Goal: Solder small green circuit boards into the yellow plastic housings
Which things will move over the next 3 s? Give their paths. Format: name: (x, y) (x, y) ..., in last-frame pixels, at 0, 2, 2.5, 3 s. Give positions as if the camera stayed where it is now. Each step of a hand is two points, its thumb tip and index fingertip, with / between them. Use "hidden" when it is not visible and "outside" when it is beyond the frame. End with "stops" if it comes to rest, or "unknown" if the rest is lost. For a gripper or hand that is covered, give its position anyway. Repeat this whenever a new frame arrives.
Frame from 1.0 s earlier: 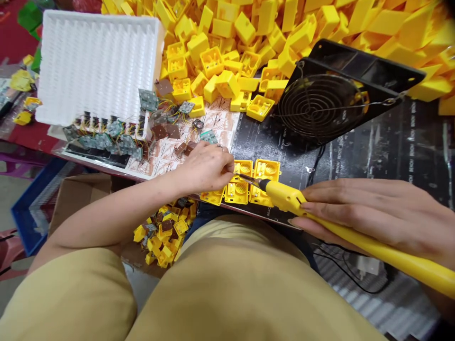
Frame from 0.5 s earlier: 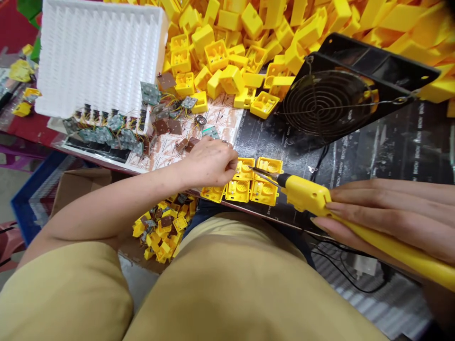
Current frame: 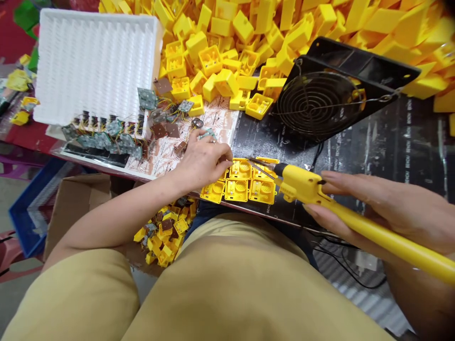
yellow soldering iron: (316, 194) hidden hidden (285, 183)
left hand: (228, 161)/(227, 165) (190, 127)/(190, 130) (204, 137)/(200, 132) unknown

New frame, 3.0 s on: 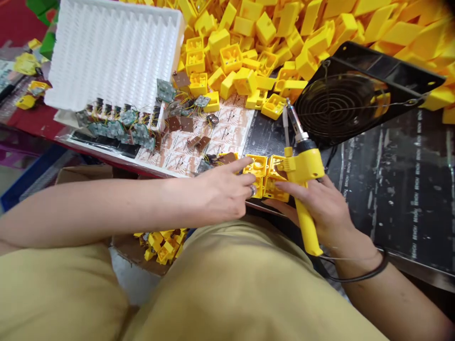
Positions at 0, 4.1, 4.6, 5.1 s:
yellow soldering iron: (304, 180) hidden hidden (339, 228)

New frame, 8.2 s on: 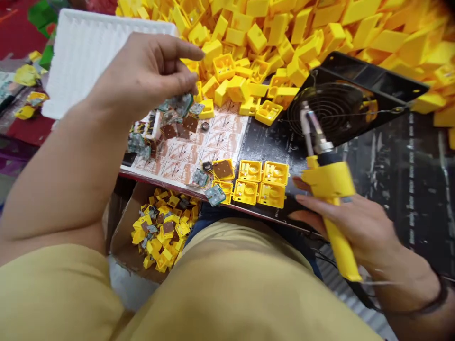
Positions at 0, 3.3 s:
green circuit board with wires: (178, 105) (240, 180)
left hand: (214, 84)/(207, 64) (227, 177)/(232, 172)

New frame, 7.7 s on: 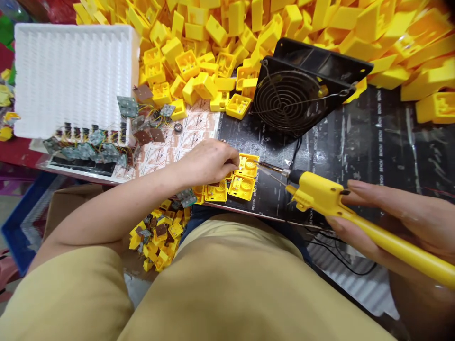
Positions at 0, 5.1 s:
left hand: (231, 165)/(233, 169) (220, 118)/(228, 100)

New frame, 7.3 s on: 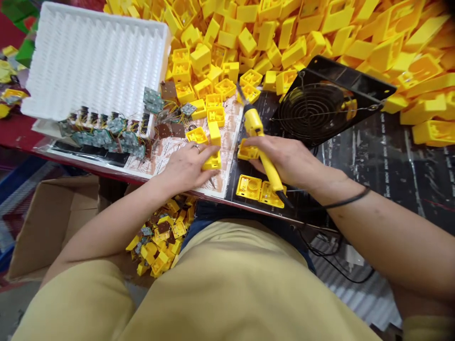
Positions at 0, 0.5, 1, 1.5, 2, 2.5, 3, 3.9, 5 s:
yellow soldering iron: (261, 144) (280, 143) (291, 149) (299, 147) (301, 153) (314, 163) (311, 169) (320, 179) (269, 170)
green circuit board with wires: (188, 110) (188, 110) (188, 110) (188, 110) (188, 110) (188, 110) (188, 110) (203, 105) (232, 187)
yellow plastic housing: (272, 195) (272, 195) (272, 195) (272, 195) (272, 195) (276, 195) (277, 194) (275, 194) (256, 197)
yellow plastic housing: (248, 150) (269, 156) (280, 165) (280, 168) (281, 169) (279, 169) (282, 170) (283, 169) hidden
yellow plastic housing: (211, 161) (242, 158) (258, 168) (257, 167) (257, 167) (257, 167) (257, 167) (257, 167) hidden
yellow plastic housing: (214, 134) (214, 134) (214, 134) (224, 157) (223, 173) (231, 182) (233, 185) (231, 181) hidden
yellow plastic housing: (197, 136) (197, 136) (197, 136) (197, 136) (197, 136) (200, 140) (239, 162) (239, 161) hidden
left hand: (217, 168)/(217, 149) (241, 153)/(245, 142) (251, 159)/(254, 153) (224, 170)/(226, 156) (210, 180)/(233, 183) (214, 153)/(212, 134) (239, 169)/(244, 154) (192, 43)/(196, 50) (245, 175)/(239, 173)
right hand: (249, 158)/(243, 146) (269, 161)/(263, 147) (276, 171)/(274, 154) (279, 170)/(277, 156) (282, 177)/(279, 161) (287, 188)/(288, 171) (280, 201)/(283, 173) (287, 194)/(288, 179) (235, 190)/(247, 179)

